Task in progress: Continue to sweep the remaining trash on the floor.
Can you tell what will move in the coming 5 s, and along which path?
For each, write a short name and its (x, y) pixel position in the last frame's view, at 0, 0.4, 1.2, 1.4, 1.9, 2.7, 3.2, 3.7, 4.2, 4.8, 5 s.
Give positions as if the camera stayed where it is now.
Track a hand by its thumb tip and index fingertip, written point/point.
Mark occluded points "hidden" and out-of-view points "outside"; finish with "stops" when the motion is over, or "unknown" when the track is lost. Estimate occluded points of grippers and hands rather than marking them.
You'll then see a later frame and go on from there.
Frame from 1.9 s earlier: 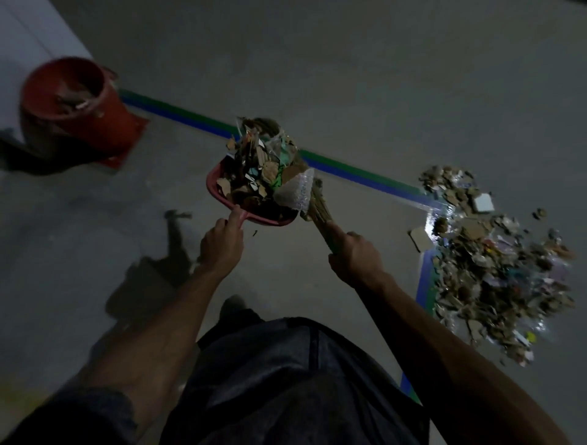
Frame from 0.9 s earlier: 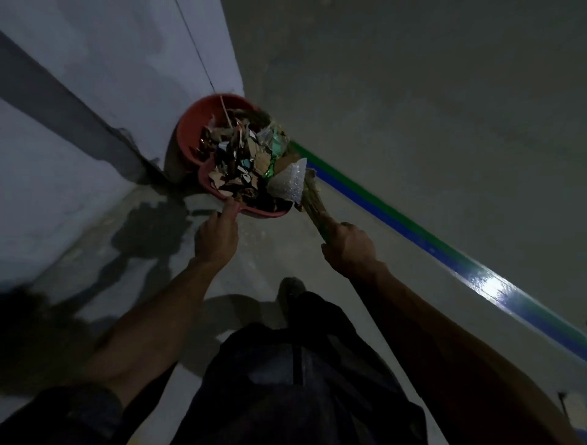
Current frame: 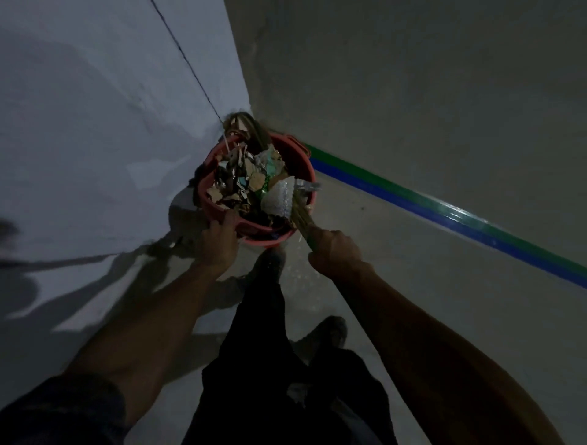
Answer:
red plastic dustpan: (246, 199) (248, 196) (228, 192) (230, 188) (219, 188) (192, 280) (231, 296) (372, 394) outside outside outside
straw broom with green handle: (302, 216) (297, 212) (278, 223) (282, 222) (295, 234) (295, 364) (338, 405) outside outside outside outside
bunch of cardboard scraps and wrappers: (252, 181) (256, 185) (252, 185) (250, 186) (254, 190) (260, 197) (260, 197) (260, 197) (260, 197) hidden hidden
left hand: (235, 233)/(233, 211) (238, 221)/(237, 201) (236, 211)/(228, 214) (242, 208)/(236, 209) (234, 208)/(227, 208) (178, 315)/(173, 299) (190, 336)/(196, 310) (300, 402)/(324, 375) outside outside outside
right hand: (312, 252)/(310, 226) (299, 237)/(302, 218) (285, 261)/(286, 245) (285, 252)/(289, 243) (296, 266)/(300, 242) (292, 416)/(302, 371) outside/(353, 428) outside outside outside outside

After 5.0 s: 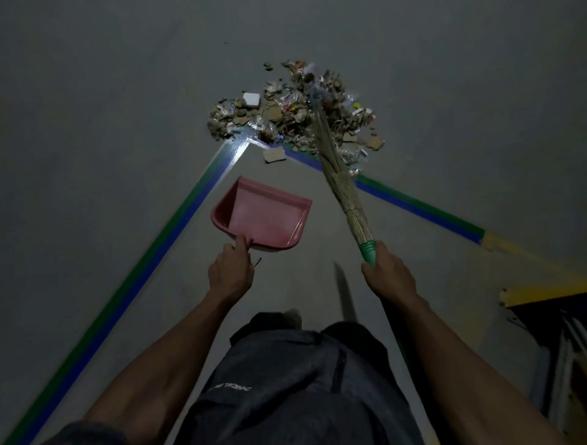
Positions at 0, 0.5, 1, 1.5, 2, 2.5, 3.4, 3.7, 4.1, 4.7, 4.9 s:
red plastic dustpan: (262, 214) (291, 139) (261, 90) (199, 76) (192, 117) (199, 123) (207, 120) (214, 119) (226, 116) (247, 123) (246, 118)
straw broom with green handle: (357, 220) (370, 124) (328, 72) (254, 50) (220, 100) (240, 114) (261, 123) (275, 108) (285, 138) (301, 114) (300, 120)
heap of paper and plastic scraps: (307, 112) (307, 112) (307, 112) (307, 112) (307, 112) (293, 106) (281, 82) (284, 82) (294, 86) (301, 90) (298, 84)
left hand: (247, 260)/(241, 242) (289, 174)/(283, 164) (265, 115)/(256, 112) (199, 93)/(196, 92) (195, 133)/(191, 129) (200, 137)/(197, 134) (207, 134)/(203, 129) (214, 133)/(209, 128) (228, 132)/(223, 128) (247, 139)/(242, 135) (247, 135)/(242, 132)
right hand: (366, 263)/(376, 245) (384, 149)/(387, 138) (345, 89)/(347, 83) (263, 61)/(266, 61) (227, 108)/(229, 108) (243, 122)/(246, 125) (267, 129)/(270, 131) (279, 116)/(282, 115) (296, 143)/(298, 142) (309, 121)/(313, 119) (309, 127)/(312, 126)

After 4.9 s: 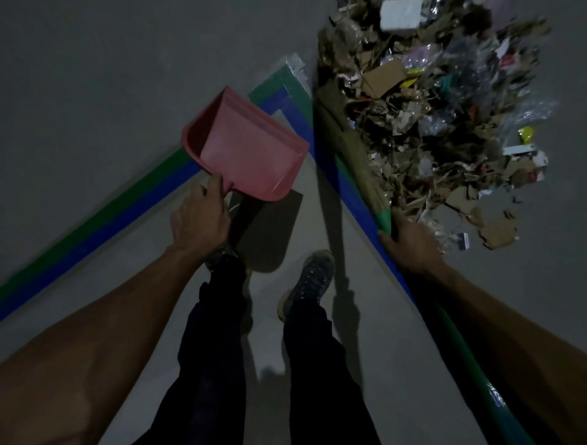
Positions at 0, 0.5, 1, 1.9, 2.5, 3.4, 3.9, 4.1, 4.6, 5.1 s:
red plastic dustpan: (245, 145) (244, 150) (257, 146) (315, 135) (358, 116) (392, 96) (387, 99) (387, 100) (386, 99) (379, 103)
straw broom with green handle: (374, 195) (391, 177) (400, 199) (471, 108) (433, 135) (507, 100) (516, 97) (482, 110) (490, 122) (440, 128)
heap of paper and plastic scraps: (429, 106) (429, 106) (429, 94) (429, 94) (427, 87) (462, 61) (456, 64) (447, 67) (446, 65) (428, 71)
left hand: (224, 201)/(219, 180) (218, 212)/(211, 187) (222, 198)/(223, 173) (283, 160)/(288, 146) (334, 132)/(337, 117) (366, 114)/(369, 101) (359, 118)/(368, 99) (359, 117)/(369, 98) (353, 120)/(368, 100) (345, 126)/(361, 104)
right hand: (380, 231)/(391, 224) (395, 211)/(408, 208) (398, 253)/(409, 222) (460, 145)/(475, 131) (429, 167)/(438, 146) (498, 139)/(503, 118) (507, 136)/(513, 117) (480, 149)/(480, 129) (482, 160)/(495, 130) (441, 164)/(449, 132)

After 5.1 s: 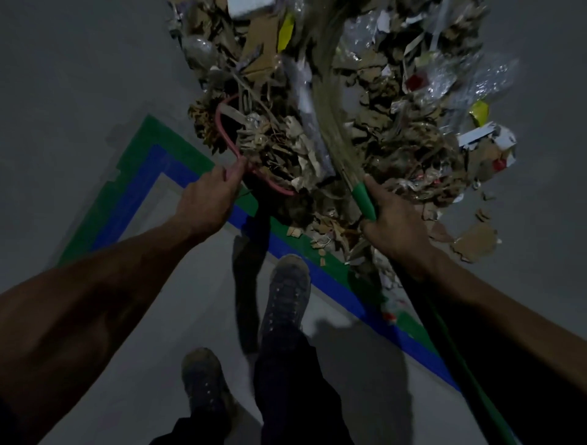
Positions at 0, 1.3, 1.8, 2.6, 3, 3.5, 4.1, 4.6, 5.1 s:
red plastic dustpan: (264, 147) hidden hidden hidden hidden outside outside outside outside
straw broom with green handle: (349, 167) hidden hidden hidden hidden outside outside outside outside
heap of paper and plastic scraps: (280, 124) hidden hidden hidden outside outside outside outside outside

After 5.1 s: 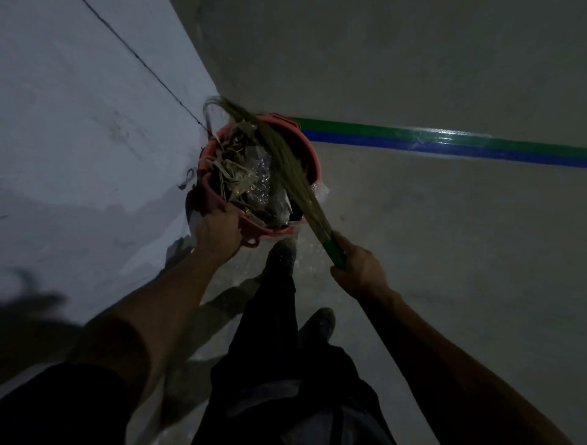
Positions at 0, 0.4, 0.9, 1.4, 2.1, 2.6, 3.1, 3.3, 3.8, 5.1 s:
red plastic dustpan: (243, 197) (248, 189) (242, 196) (233, 230) (243, 187) (244, 189) (252, 250) (265, 303) (310, 322) (309, 263)
straw broom with green handle: (316, 218) (295, 220) (303, 225) (331, 263) (299, 215) (302, 223) (340, 311) (376, 367) (403, 355) (367, 281)
heap of paper and plastic scraps: (249, 179) (250, 172) (248, 177) (265, 169) stops
left hand: (236, 225)/(229, 210) (248, 208)/(241, 200) (242, 211)/(239, 201) (227, 251)/(223, 261) (234, 219)/(231, 203) (235, 223)/(231, 211) (232, 292)/(224, 282) (241, 341)/(232, 327) (278, 349)/(282, 331) (292, 278)/(290, 267)
right hand: (336, 266)/(333, 228) (307, 253)/(308, 227) (313, 259)/(315, 231) (339, 306)/(345, 269) (305, 249)/(310, 225) (306, 258)/(312, 234) (337, 358)/(351, 323) (366, 415)/(378, 381) (391, 397)/(398, 377) (362, 301)/(364, 297)

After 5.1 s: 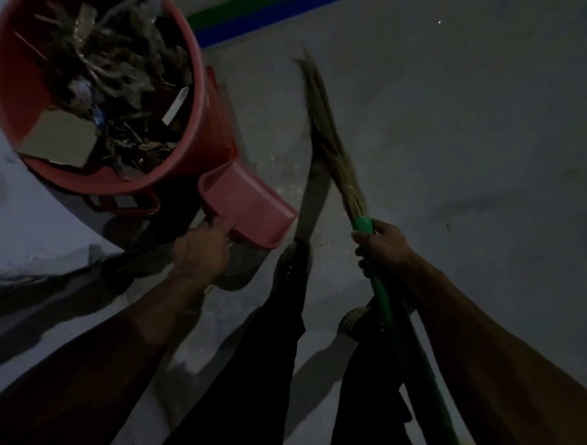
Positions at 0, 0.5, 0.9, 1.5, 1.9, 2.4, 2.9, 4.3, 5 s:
red plastic dustpan: (248, 204) (302, 175) (324, 167) (334, 162) (410, 135) outside hidden hidden hidden
straw broom with green handle: (354, 197) (445, 189) (436, 178) (387, 229) (518, 236) outside hidden hidden hidden
crumpled clear plastic scrap: (224, 144) (224, 144) (224, 144) (338, 148) (386, 109) outside hidden hidden hidden
left hand: (224, 235)/(219, 220) (274, 211)/(266, 194) (298, 198)/(290, 182) (306, 194)/(295, 184) (354, 201)/(342, 184) outside unknown
right hand: (355, 234)/(358, 227) (438, 233)/(450, 211) (433, 216)/(441, 202) (393, 272)/(406, 240) (507, 303)/(539, 262) outside unknown

